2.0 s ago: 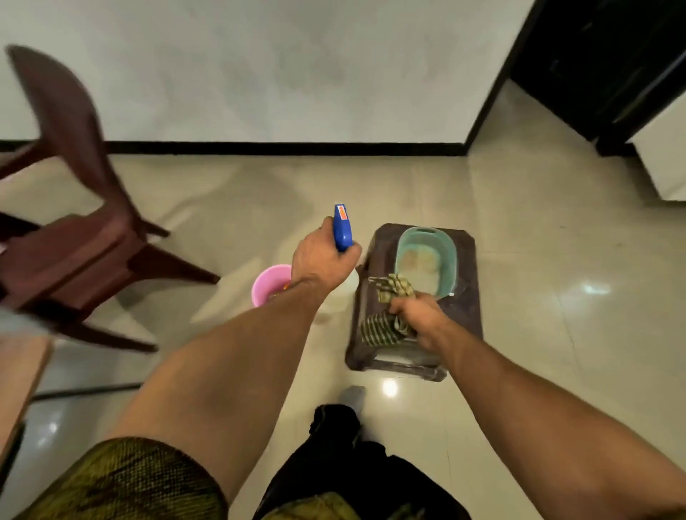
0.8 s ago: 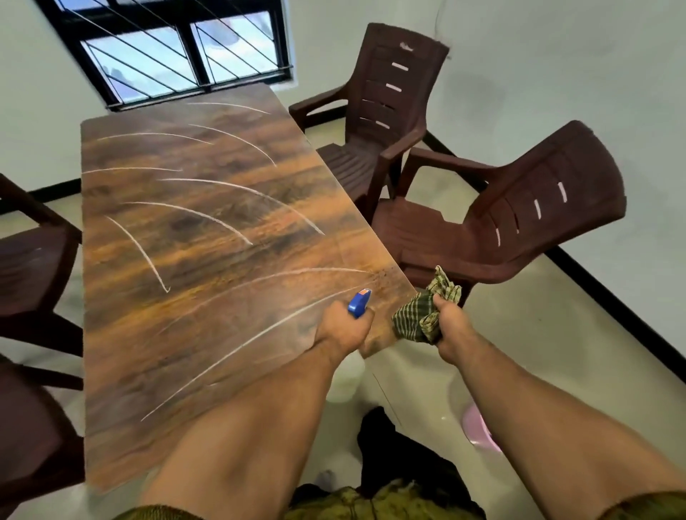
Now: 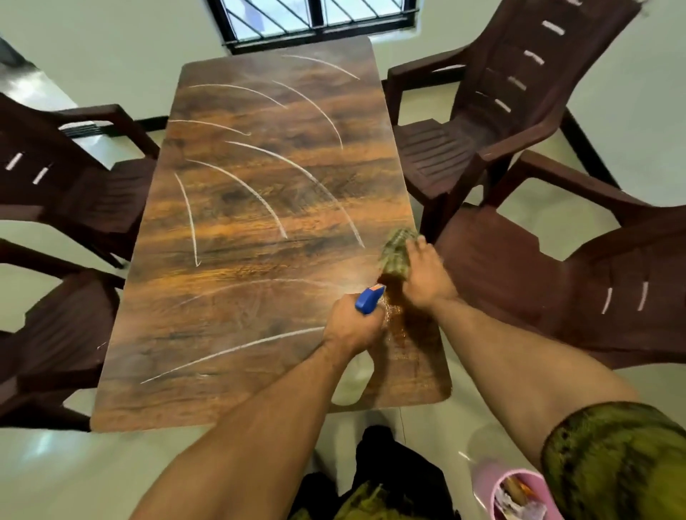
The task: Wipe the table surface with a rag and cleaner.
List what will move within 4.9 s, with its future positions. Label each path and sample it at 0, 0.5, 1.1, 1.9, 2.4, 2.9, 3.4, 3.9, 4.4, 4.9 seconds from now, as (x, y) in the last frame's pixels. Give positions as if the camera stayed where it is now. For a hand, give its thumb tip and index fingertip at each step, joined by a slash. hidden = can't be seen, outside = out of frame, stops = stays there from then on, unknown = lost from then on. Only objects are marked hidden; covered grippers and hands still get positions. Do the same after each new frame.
white spray bottle with blue nozzle: (367, 302) (344, 281) (340, 292) (263, 385) (274, 348) (280, 297) (262, 299) (217, 346) (149, 414) (112, 396)
green checkered rag: (398, 255) (389, 313) (405, 305) (351, 379) (377, 315) (354, 289) (290, 332) (258, 378) (256, 379) (246, 367)
left hand: (380, 310)/(373, 320) (356, 289)/(351, 301) (351, 303)/(346, 310) (271, 397)/(262, 410) (285, 355)/(264, 364) (292, 305)/(279, 312) (274, 306)/(264, 312) (230, 355)/(214, 364) (154, 422)/(140, 437) (125, 402)/(104, 418)
right hand: (407, 281)/(412, 239) (376, 347)/(384, 319) (393, 325)/(417, 299) (338, 396)/(363, 360) (358, 326)/(393, 305) (345, 299)/(363, 267) (280, 359)/(276, 325) (241, 413)/(247, 365) (230, 384)/(269, 366) (229, 382)/(257, 351)

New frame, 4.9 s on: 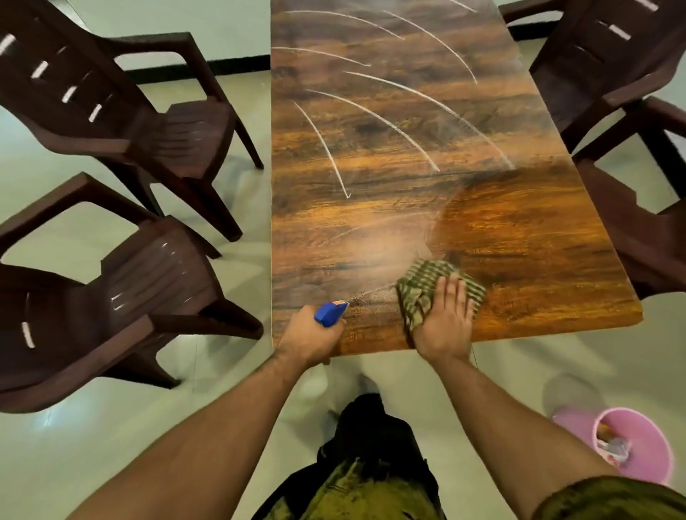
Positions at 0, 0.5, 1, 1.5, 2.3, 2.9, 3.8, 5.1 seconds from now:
white spray bottle with blue nozzle: (328, 315) (386, 236) (366, 205) (313, 235) (228, 293) (254, 211) (343, 155) (531, 97)
green checkered rag: (436, 294) (439, 242) (384, 240) (370, 233) (281, 317) (370, 216) (346, 208) (549, 178)
left hand: (340, 322)/(328, 336) (393, 246)/(386, 249) (377, 213)/(367, 217) (323, 243)/(311, 248) (234, 302)/(225, 311) (262, 218)/(258, 226) (346, 167)/(336, 162) (525, 102)/(518, 102)
right hand: (418, 309)/(446, 278) (428, 256)/(450, 225) (368, 260)/(365, 230) (353, 246)/(374, 218) (244, 340)/(265, 309) (352, 210)/(390, 205) (317, 197)/(353, 190) (555, 157)/(577, 183)

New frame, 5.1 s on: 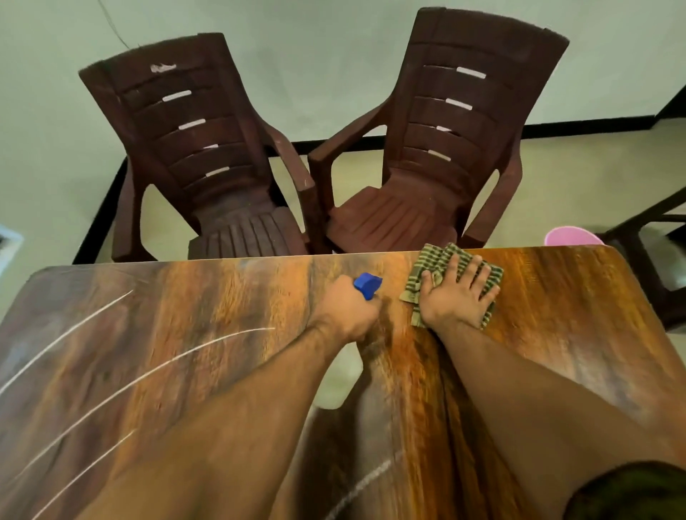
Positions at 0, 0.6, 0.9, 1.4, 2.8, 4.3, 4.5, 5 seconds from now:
white spray bottle with blue nozzle: (367, 286) (308, 280) (273, 304) (290, 401) outside outside (198, 511) (216, 383)
green checkered rag: (450, 283) (370, 293) (311, 275) (374, 398) outside outside outside (288, 409)
left hand: (376, 297)/(361, 301) (318, 287)/(312, 296) (288, 308)/(273, 324) (307, 407)/(280, 426) outside outside outside (231, 390)/(206, 405)
right hand: (430, 272)/(459, 257) (363, 294)/(375, 262) (291, 296)/(303, 252) (348, 401)/(376, 365) outside outside outside/(270, 500) (262, 428)/(292, 375)

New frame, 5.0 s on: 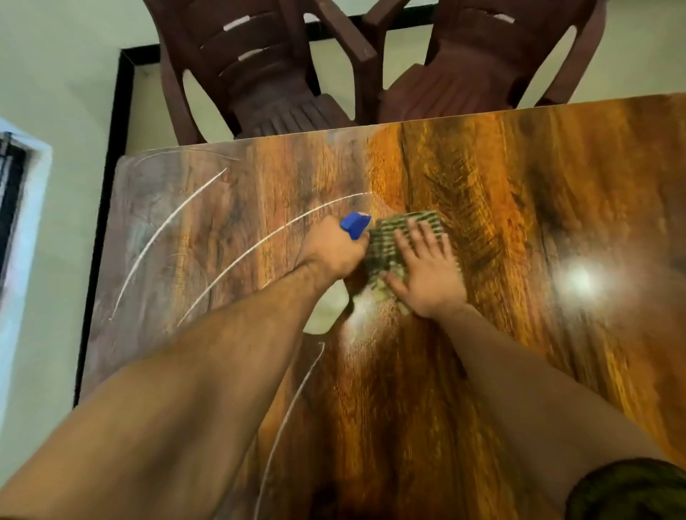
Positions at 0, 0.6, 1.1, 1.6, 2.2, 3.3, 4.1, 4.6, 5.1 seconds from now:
white spray bottle with blue nozzle: (354, 225) (330, 154) (297, 156) (304, 186) (316, 338) (240, 512) (154, 500) (128, 464) (71, 487)
green checkered rag: (405, 253) (426, 194) (343, 145) (350, 179) (360, 362) (290, 494) (248, 503) (180, 503) (158, 488)
left hand: (367, 231)/(349, 243) (344, 163)/(332, 170) (314, 161)/(309, 167) (319, 194)/(311, 203) (329, 350)/(325, 359) outside outside/(165, 506) (127, 488)/(135, 474) (58, 518)/(84, 495)
right hand: (386, 268)/(402, 227) (399, 196)/(434, 174) (320, 159)/(324, 129) (324, 196)/(333, 161) (324, 395)/(326, 349) outside/(266, 473) (223, 514)/(265, 470) outside/(175, 471) (132, 485)/(178, 454)

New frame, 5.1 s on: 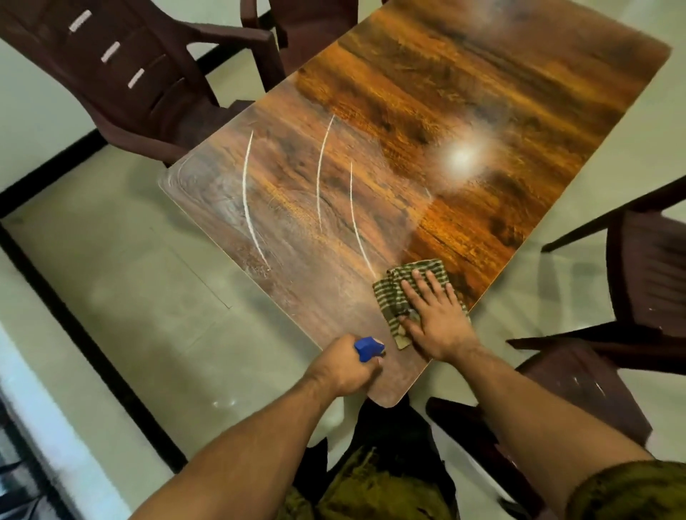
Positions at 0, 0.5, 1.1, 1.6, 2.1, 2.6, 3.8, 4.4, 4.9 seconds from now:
white spray bottle with blue nozzle: (368, 350) (333, 368) (325, 370) (314, 355) (307, 324) (348, 231) (324, 108) (272, 69) (237, 68)
green checkered rag: (418, 299) (409, 321) (410, 323) (372, 325) (384, 362) (378, 285) (368, 153) (332, 104) (311, 79)
left hand: (384, 359)/(378, 354) (351, 371)/(336, 370) (340, 376)/(335, 378) (329, 361)/(323, 365) (324, 328)/(315, 336) (355, 238)/(344, 242) (327, 114)/(316, 115) (274, 73)/(264, 71) (242, 71)/(233, 75)
right hand: (401, 312)/(407, 278) (393, 328)/(409, 299) (380, 318)/(407, 297) (345, 335)/(366, 304) (349, 367)/(379, 340) (338, 283)/(369, 265) (346, 142)/(377, 136) (311, 94)/(339, 84) (289, 69)/(315, 61)

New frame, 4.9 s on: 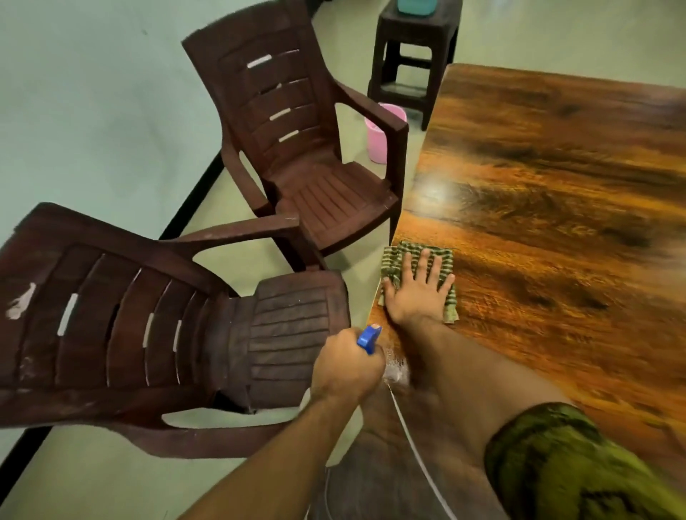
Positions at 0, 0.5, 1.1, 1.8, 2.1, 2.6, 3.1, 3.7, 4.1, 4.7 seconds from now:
white spray bottle with blue nozzle: (368, 340) (390, 404) outside outside outside outside outside (280, 504) (289, 519) outside
green checkered rag: (418, 279) (542, 420) outside outside outside outside outside (367, 386) outside outside
left hand: (375, 340)/(370, 355) (399, 409)/(389, 425) outside outside outside outside outside (296, 501)/(281, 519) (303, 517)/outside outside
right hand: (387, 277)/(408, 252) (504, 408)/(548, 393) outside/(559, 476) outside outside outside outside/(433, 500) (330, 385)/(357, 348) outside/(310, 504) outside

